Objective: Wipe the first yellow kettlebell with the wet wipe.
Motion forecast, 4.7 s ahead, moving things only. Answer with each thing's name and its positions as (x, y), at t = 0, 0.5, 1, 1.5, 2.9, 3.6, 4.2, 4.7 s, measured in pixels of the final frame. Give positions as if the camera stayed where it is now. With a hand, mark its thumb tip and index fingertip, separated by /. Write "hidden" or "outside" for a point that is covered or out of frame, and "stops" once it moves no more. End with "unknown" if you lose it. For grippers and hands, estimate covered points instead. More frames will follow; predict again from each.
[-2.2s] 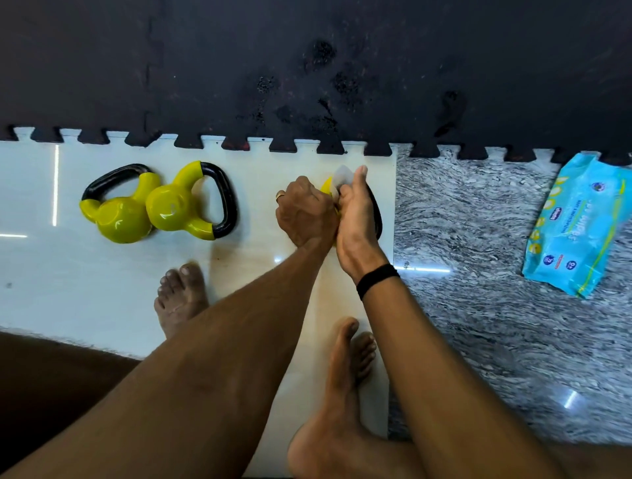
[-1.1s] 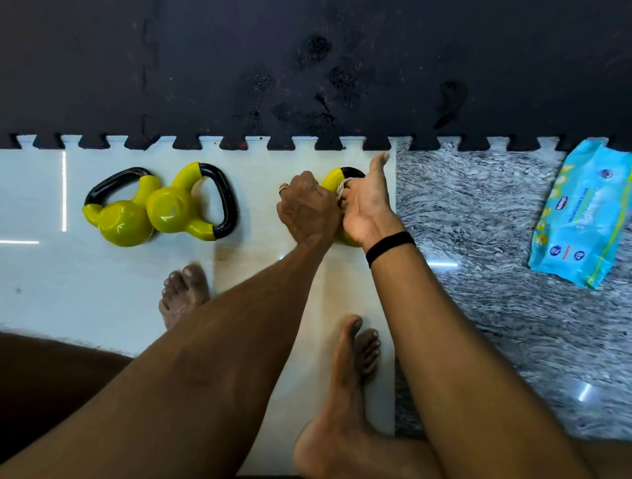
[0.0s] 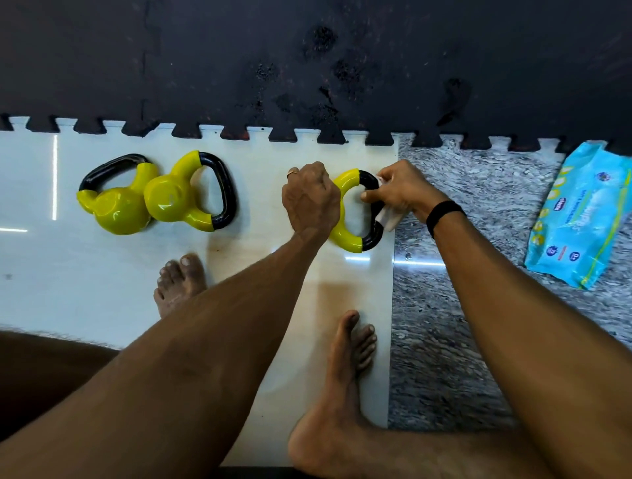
yellow kettlebell with black handle: (336, 206) (333, 213) (369, 224) (367, 219) (373, 211) stops
white wet wipe: (389, 210) (345, 182) (384, 200) (421, 216) (423, 226) (408, 222) (414, 229) (437, 228)
left hand: (315, 174)/(322, 185) (310, 184)/(324, 188) (355, 199)/(351, 205) (354, 200)/(344, 203) (347, 194)/(349, 197) (348, 192)/(350, 199) (351, 194)/(354, 196) (361, 190)/(359, 197)
right hand: (361, 197)/(377, 197) (348, 188)/(346, 183) (416, 243)/(410, 232) (432, 236)/(427, 197) (390, 269)/(396, 233) (361, 259)/(403, 233) (399, 223)/(400, 219) (437, 225)/(437, 231)

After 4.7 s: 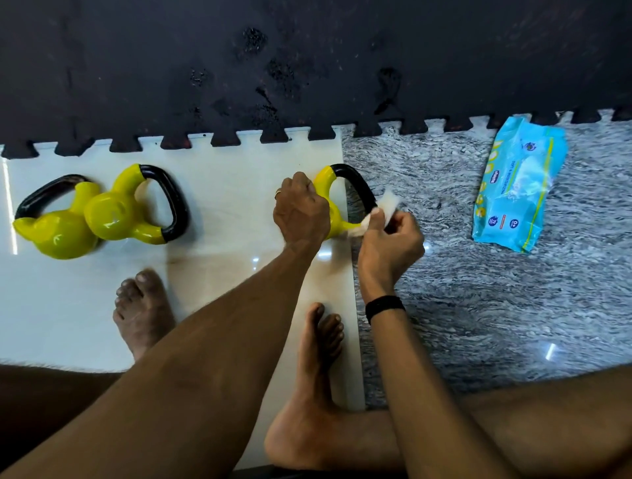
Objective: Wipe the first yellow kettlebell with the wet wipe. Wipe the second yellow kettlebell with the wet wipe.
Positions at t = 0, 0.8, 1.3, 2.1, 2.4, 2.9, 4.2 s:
yellow kettlebell with black handle: (325, 203) (324, 222) (323, 219) (324, 214) (324, 212) (325, 211) (375, 198)
white wet wipe: (380, 212) (319, 203) (316, 199) (337, 188) (327, 185) (331, 196) (258, 238)
left hand: (306, 185)/(307, 192) (309, 196)/(307, 203) (309, 196)/(308, 204) (307, 199)/(307, 204) (306, 195)/(307, 204) (301, 197)/(302, 200) (204, 210)/(217, 204)
right hand: (380, 209)/(381, 216) (349, 228)/(333, 197) (349, 226)/(335, 188) (315, 209)/(327, 203) (317, 182)/(312, 190) (334, 205)/(332, 209) (260, 206)/(255, 225)

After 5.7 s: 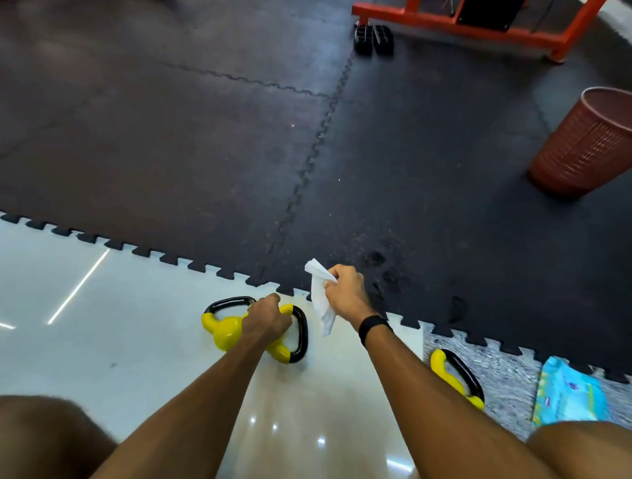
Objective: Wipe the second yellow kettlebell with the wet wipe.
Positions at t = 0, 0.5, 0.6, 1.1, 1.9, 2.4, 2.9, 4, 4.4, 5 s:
yellow kettlebell with black handle: (275, 332) (276, 333) (276, 333) (278, 343) (321, 381) (316, 381) stops
white wet wipe: (321, 293) (327, 322) (332, 327) (345, 345) (372, 367) (355, 331) (321, 340) hidden hidden hidden
left hand: (283, 318)/(276, 300) (278, 337)/(273, 313) (277, 334)/(270, 315) (291, 372)/(267, 335) (342, 363)/(308, 361) (300, 346)/(292, 359) (300, 345)/(293, 356) (286, 354)/(291, 364) stops
right hand: (334, 284)/(324, 286) (338, 314)/(329, 315) (346, 322)/(337, 322) (357, 337)/(349, 338) (385, 365)/(377, 359) (361, 340)/(359, 331) (330, 343)/(329, 347) (335, 334)/(337, 346) (342, 333)/(339, 347) (357, 343)/(345, 363)

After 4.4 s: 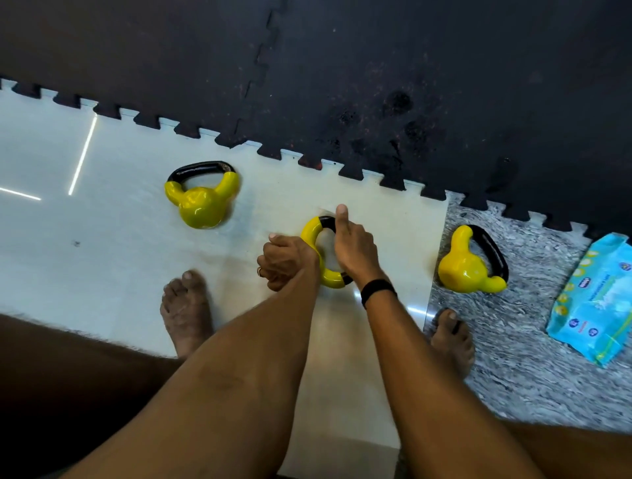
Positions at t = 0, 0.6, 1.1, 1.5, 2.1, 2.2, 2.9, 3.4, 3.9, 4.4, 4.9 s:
white wet wipe: hidden hidden (353, 275) (354, 257) (336, 230) (339, 236) (315, 227) (334, 238) (337, 263) (339, 265) (339, 279)
left hand: (268, 237)/(276, 246) (270, 236)/(277, 246) (271, 236)/(278, 245) (271, 235)/(280, 244) (276, 230)/(284, 240) (277, 230)/(282, 241) (286, 231)/(287, 237) (302, 230)/(297, 231) (304, 227)/(299, 230) (302, 225)/(299, 232) (299, 224)/(297, 232)
right hand: (341, 209)/(338, 224) (360, 221)/(345, 242) (388, 227)/(360, 245) (327, 294)/(349, 270) (335, 273)/(345, 244) (342, 283)/(348, 251) (328, 247)/(324, 213) (362, 274)/(344, 240) (358, 273)/(349, 251) (347, 288)/(344, 272) (333, 312)/(339, 301)

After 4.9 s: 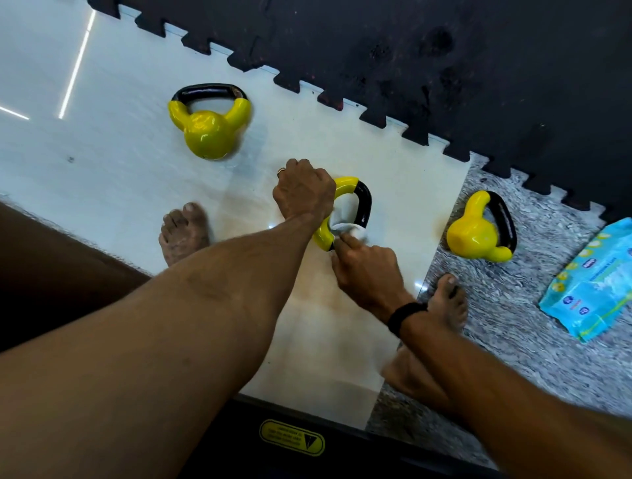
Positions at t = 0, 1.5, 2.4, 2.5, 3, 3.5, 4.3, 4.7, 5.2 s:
yellow kettlebell with black handle: (324, 206) (323, 206) (324, 207) (324, 206) (325, 205) (325, 178) (345, 224) stops
white wet wipe: (347, 229) (347, 231) (366, 217) (368, 203) (353, 200) (337, 148) (370, 255) (375, 241) (376, 247)
left hand: (313, 166)/(308, 175) (309, 168)/(307, 177) (309, 167)/(306, 175) (310, 166)/(305, 173) (311, 166)/(308, 174) (297, 140)/(304, 155) (342, 194)/(334, 204) (343, 185)/(330, 191) (331, 180)/(326, 189)
right hand: (337, 261)/(344, 252) (325, 239)/(342, 237) (366, 213)/(364, 234) (367, 196)/(363, 215) (351, 169)/(355, 186) (327, 155)/(329, 151) (374, 260)/(363, 254) (373, 294)/(372, 251) (363, 308)/(372, 265)

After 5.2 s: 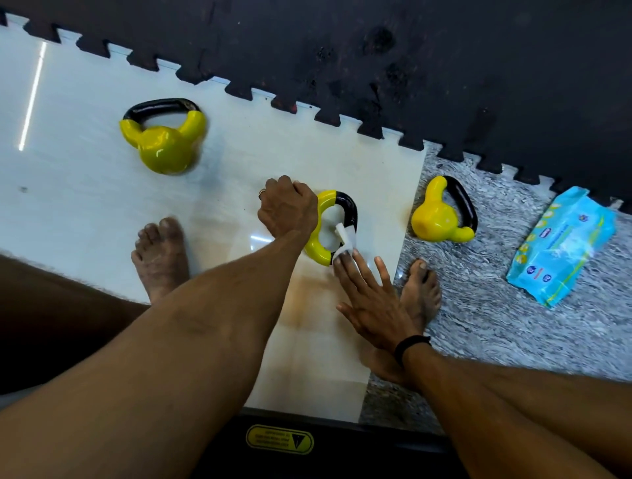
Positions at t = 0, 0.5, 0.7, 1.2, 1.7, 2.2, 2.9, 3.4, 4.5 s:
white wet wipe: (345, 241) (348, 245) (348, 209) (347, 210) (334, 192) (338, 190) hidden hidden hidden
right hand: (340, 302)/(343, 259) (312, 276)/(340, 243) (322, 247)/(345, 217) (331, 234)/(339, 211) (332, 205)/(331, 196) (333, 193)/(341, 211) (331, 210)/(319, 185) (320, 210)/(313, 195) (329, 228)/(320, 196)

